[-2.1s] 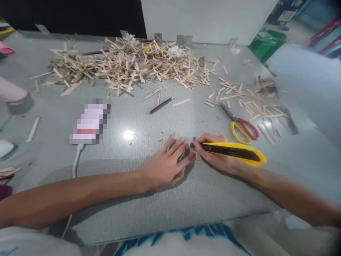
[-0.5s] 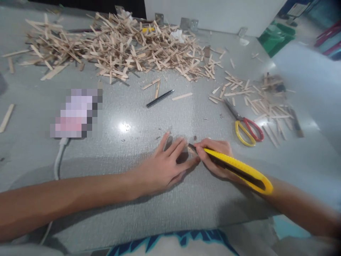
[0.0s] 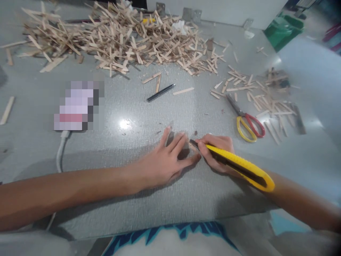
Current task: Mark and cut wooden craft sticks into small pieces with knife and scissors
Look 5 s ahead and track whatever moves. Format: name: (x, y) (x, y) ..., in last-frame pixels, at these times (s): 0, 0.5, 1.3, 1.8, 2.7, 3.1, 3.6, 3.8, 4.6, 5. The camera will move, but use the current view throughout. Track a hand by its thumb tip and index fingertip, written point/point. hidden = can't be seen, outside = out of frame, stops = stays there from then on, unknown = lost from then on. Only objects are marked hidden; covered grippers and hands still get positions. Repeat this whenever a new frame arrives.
yellow utility knife: (234, 164) (234, 164) (232, 166) (235, 162) (234, 162) (235, 161) (234, 167) (235, 166) (238, 168) (246, 169)
left hand: (182, 166)/(199, 156) (178, 163)/(199, 155) (180, 165)/(199, 156) (183, 167)/(202, 153) (182, 168)/(201, 153) (183, 168)/(202, 153) (184, 168)/(203, 152) (182, 165)/(204, 152) (183, 165)/(204, 151) (183, 165)/(207, 152)

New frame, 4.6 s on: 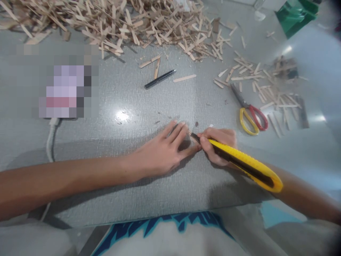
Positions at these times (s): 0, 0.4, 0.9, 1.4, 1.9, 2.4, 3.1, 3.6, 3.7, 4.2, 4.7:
yellow utility knife: (240, 161) (248, 162) (238, 152) (236, 152) (234, 158) (237, 160) (236, 153) (237, 150) (237, 152) (255, 131) (195, 121)
wooden craft stick: (193, 140) (193, 138) (193, 139) (193, 139) (193, 140) (193, 141) (195, 124) (195, 124) (195, 124) (191, 131) (180, 103)
left hand: (183, 156)/(204, 143) (182, 157)/(208, 144) (181, 158)/(201, 146) (181, 157)/(200, 146) (181, 157)/(197, 147) (182, 159)/(197, 146) (143, 140)/(184, 126) (177, 124)/(180, 108) (190, 133)/(186, 115) (184, 142)/(188, 134) (175, 106)/(173, 111)
right hand: (201, 138)/(203, 147) (204, 137)/(203, 144) (199, 134)/(200, 142) (198, 134)/(199, 140) (198, 137)/(199, 145) (199, 139)/(202, 147) (199, 137)/(202, 145) (206, 129)/(204, 132) (204, 132)/(202, 132) (223, 115)/(216, 124) (217, 116)/(208, 103)

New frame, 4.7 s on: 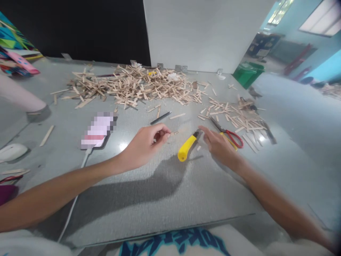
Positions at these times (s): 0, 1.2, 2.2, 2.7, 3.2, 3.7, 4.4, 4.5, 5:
yellow utility knife: (188, 145) (199, 154) (198, 154) (196, 154) (195, 154) (194, 153) (191, 153) (193, 152) (192, 149)
scissors with red and yellow handles: (225, 133) (213, 148) (207, 141) (193, 167) hidden hidden hidden hidden hidden
wooden craft stick: (174, 133) (174, 153) (175, 154) (175, 154) (175, 152) stops
left hand: (171, 135)/(170, 138) (167, 151)/(163, 159) stops
right hand: (203, 140)/(195, 131) (196, 159)/(197, 156) (195, 158)/(198, 156) (195, 158)/(201, 155) (193, 158)/(200, 156) (193, 156)/(199, 154) (195, 153)/(198, 153) stops

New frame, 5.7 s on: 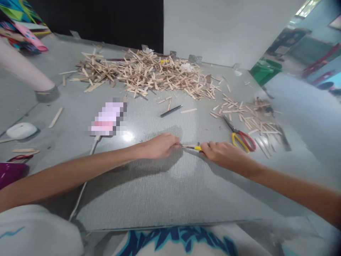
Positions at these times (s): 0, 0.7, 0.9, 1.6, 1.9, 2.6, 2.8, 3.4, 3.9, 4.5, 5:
yellow utility knife: (200, 149) (202, 148) (206, 148) (198, 152) (197, 153) (205, 149) (194, 155) (197, 154) (195, 156) (208, 156) (218, 160)
wooden craft stick: (182, 146) (179, 124) (179, 129) (179, 132) (180, 133) (182, 135) (182, 134) (182, 134) (181, 132) (183, 134) (184, 140)
left hand: (178, 146)/(171, 152) (189, 137)/(186, 124) (185, 141)/(185, 131) (185, 144)/(186, 135) (186, 147)/(186, 135) (186, 149)/(189, 135) (187, 150)/(188, 134) (187, 149)/(190, 136) (187, 146)/(190, 135) (189, 142)/(190, 134) (189, 151)/(185, 144)
right hand: (203, 151)/(206, 150) (197, 154)/(199, 158) (200, 152)/(206, 160) (195, 158)/(198, 163) (196, 158)/(198, 162) (194, 161)/(199, 169) (192, 159)/(195, 166) (192, 161)/(196, 169) (191, 165)/(192, 169) (201, 161)/(208, 173) (209, 161)/(214, 173)

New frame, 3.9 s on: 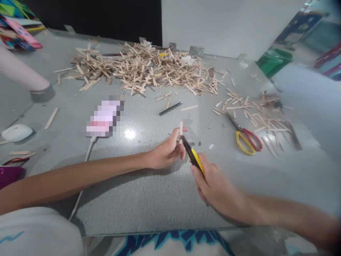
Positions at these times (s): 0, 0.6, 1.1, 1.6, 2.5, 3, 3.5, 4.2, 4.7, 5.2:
yellow utility knife: (195, 159) (210, 160) (223, 166) (242, 137) (211, 132) stops
wooden craft stick: (181, 132) (183, 134) (184, 140) (182, 140) (173, 123) (185, 105) (215, 116) (224, 140) stops
left hand: (187, 147)/(190, 134) (189, 142)/(190, 134) (189, 152)/(185, 144) (189, 128)/(183, 137) (187, 124)/(185, 124) (195, 102)/(191, 117) (218, 119)/(207, 136) (221, 143)/(212, 161) (225, 143)/(217, 163) (227, 146)/(216, 167)
right hand: (191, 166)/(192, 171) (202, 163)/(209, 175) (211, 164)/(216, 176) (232, 141)/(232, 145) unknown

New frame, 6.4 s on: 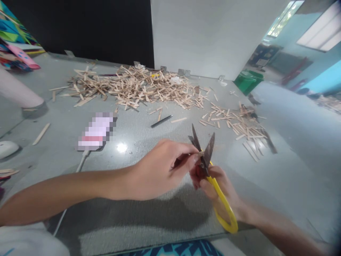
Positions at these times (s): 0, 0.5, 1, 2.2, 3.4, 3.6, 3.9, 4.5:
left hand: (198, 158)/(200, 173) (199, 158)/(199, 174) (198, 158)/(200, 177) (205, 154)/(200, 173) (198, 161)/(202, 179) (197, 163)/(201, 180) (198, 164)/(200, 180) (198, 167)/(203, 181)
right hand: (197, 180)/(192, 181) (197, 179)/(193, 182) (196, 180)/(194, 185) (202, 185)/(190, 175) (200, 185)/(194, 184) (199, 185)/(195, 186) (198, 185)/(194, 187) (195, 186)/(197, 191)

